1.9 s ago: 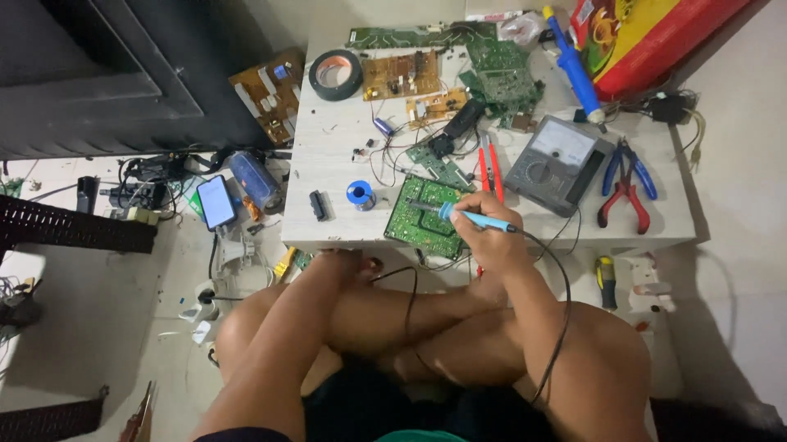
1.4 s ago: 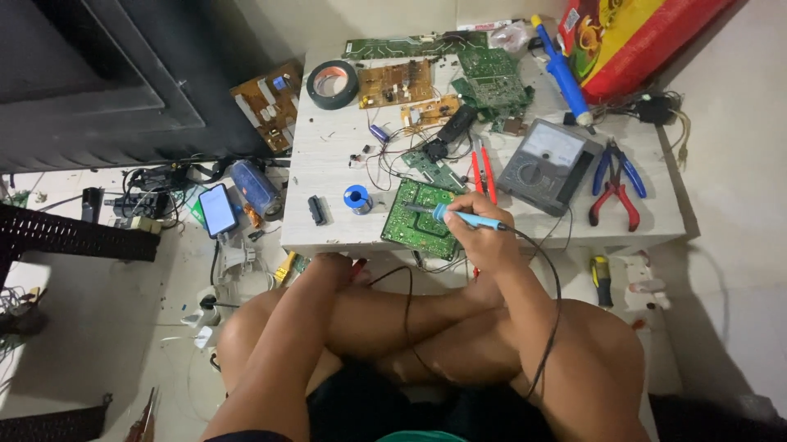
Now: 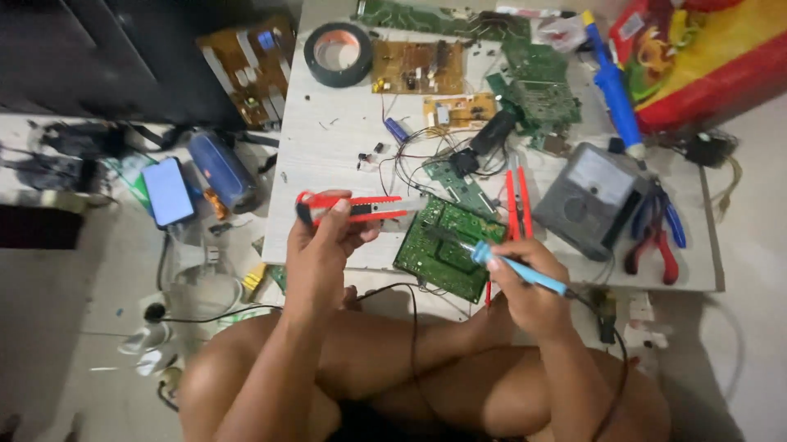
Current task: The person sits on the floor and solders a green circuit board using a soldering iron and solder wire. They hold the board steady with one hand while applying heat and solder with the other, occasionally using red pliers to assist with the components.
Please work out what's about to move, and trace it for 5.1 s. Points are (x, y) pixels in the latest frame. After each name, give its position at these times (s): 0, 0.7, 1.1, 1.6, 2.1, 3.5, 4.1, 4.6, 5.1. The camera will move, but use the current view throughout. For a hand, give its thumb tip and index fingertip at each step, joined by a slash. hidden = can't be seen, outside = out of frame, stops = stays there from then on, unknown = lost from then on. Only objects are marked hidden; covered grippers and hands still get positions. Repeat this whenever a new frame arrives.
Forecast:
light blue soldering iron: (497, 260) (512, 252) (526, 253) (526, 252) (524, 253) stops
red utility knife: (357, 207) (416, 209) (400, 214) (393, 222) (391, 229) (395, 235) stops
left hand: (341, 207)/(346, 196) (391, 222)/(390, 222) (400, 225)/(392, 220) (393, 251)/(404, 223) (388, 249)/(392, 214) (383, 252)/(400, 224) stops
right hand: (494, 257)/(496, 250) (512, 255)/(513, 247) (519, 252)/(523, 246) (521, 250)/(523, 243) (521, 251)/(523, 245) (519, 254)/(521, 247) stops

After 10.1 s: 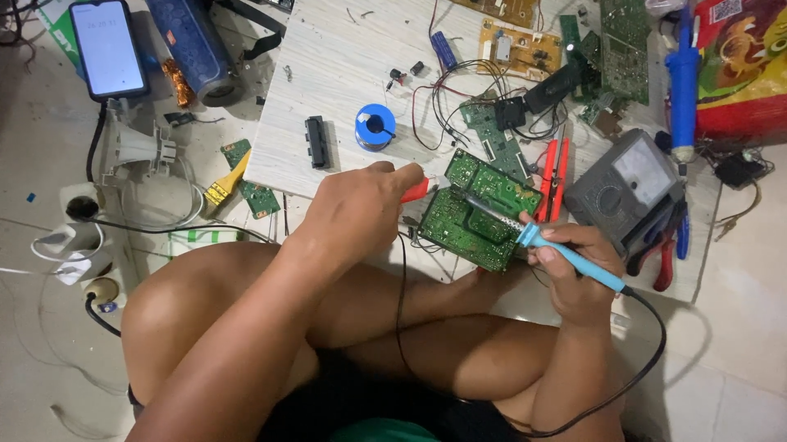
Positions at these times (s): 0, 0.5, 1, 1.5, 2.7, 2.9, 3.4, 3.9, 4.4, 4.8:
light blue soldering iron: (541, 242) (540, 243) (540, 243) (540, 242) (554, 227) stops
left hand: (385, 212)/(413, 180) (380, 213)/(407, 199) (381, 209)/(402, 199) (381, 207)/(399, 201) (371, 211)/(405, 198) (382, 208)/(403, 200) (384, 207)/(409, 193) (378, 206)/(405, 200) stops
right hand: (542, 246)/(548, 235) (540, 251)/(546, 240) (541, 249)/(548, 241) (542, 249)/(548, 241) (561, 232)/(568, 223) stops

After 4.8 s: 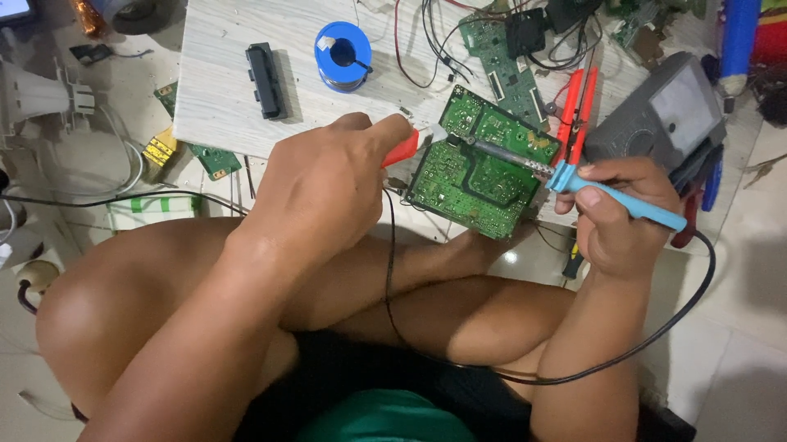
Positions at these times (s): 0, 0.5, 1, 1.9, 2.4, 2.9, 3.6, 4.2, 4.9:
light blue soldering iron: (575, 183) (575, 184) (576, 183) (575, 183) (577, 184) (576, 183) (575, 190) (564, 197) (561, 200)
right hand: (584, 191)/(588, 178) (584, 190)/(586, 177) (584, 190)/(586, 177) (584, 190)/(588, 177) (586, 191)/(588, 177) (586, 190)/(588, 177) (585, 197)/(587, 184) (573, 202)/(577, 192) (568, 206)/(571, 198)

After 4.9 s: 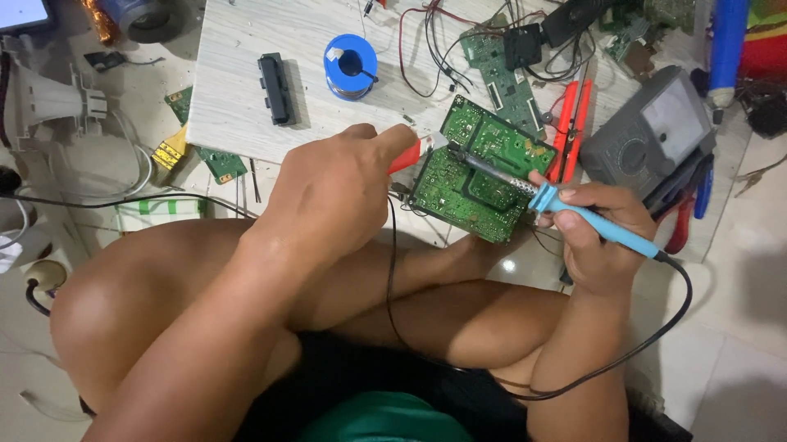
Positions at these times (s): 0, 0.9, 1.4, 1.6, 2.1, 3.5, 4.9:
light blue soldering iron: (557, 205) (563, 196) (566, 197) (565, 197) (566, 197) (565, 203) (570, 196)
left hand: (351, 183)/(388, 169) (354, 185)/(390, 168) (357, 181)/(390, 167) (352, 182)/(389, 170) (354, 183)/(392, 166) (359, 183)/(397, 164) (377, 176)/(398, 154)
right hand: (563, 210)/(567, 203) (571, 203)/(577, 191) (573, 202)/(579, 191) (574, 204)/(579, 191) (575, 203)/(578, 191) (571, 207)/(575, 200) (581, 202)/(581, 191)

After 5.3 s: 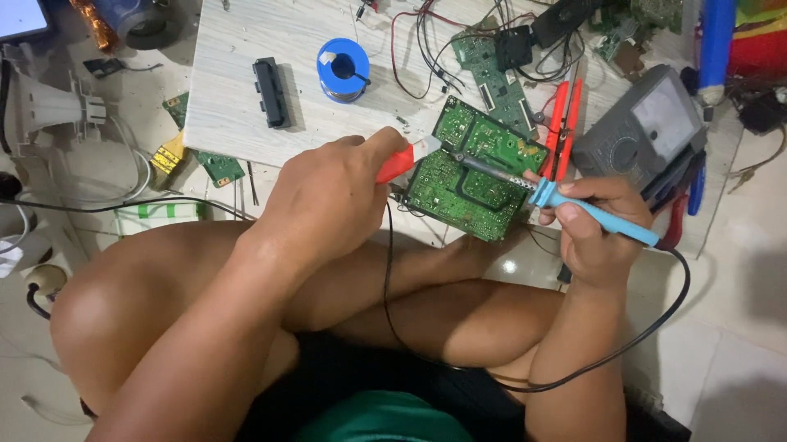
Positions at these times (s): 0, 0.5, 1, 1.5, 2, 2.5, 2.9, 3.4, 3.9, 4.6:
light blue soldering iron: (556, 199) (556, 200) (558, 193) (559, 192) (560, 192) (560, 190) (561, 191) (562, 194) (578, 190) (685, 251)
red utility knife: (395, 165) (395, 164) (395, 164) (397, 171) (402, 167) (405, 168) (408, 167) (402, 169) (393, 131) (359, 101)
small black chip: (446, 147) (446, 147) (446, 147) (446, 147) (446, 147) (446, 147) (446, 147) (445, 150) (449, 87) outside
left hand: (369, 183)/(392, 156) (367, 184)/(393, 155) (367, 183)/(395, 156) (371, 192)/(396, 159) (378, 186)/(405, 159) (380, 182)/(408, 162) (384, 188)/(409, 160) (378, 190)/(406, 159) (390, 158)/(396, 98) (361, 135)/(346, 59)
right hand: (565, 204)/(569, 196) (566, 204)/(568, 197) (569, 199)/(571, 189) (568, 198)/(570, 186) (568, 196)/(570, 186) (570, 197)/(570, 185) (572, 196)/(573, 186) (572, 200)/(573, 188) (590, 197)/(585, 184) (693, 273)/(699, 246)

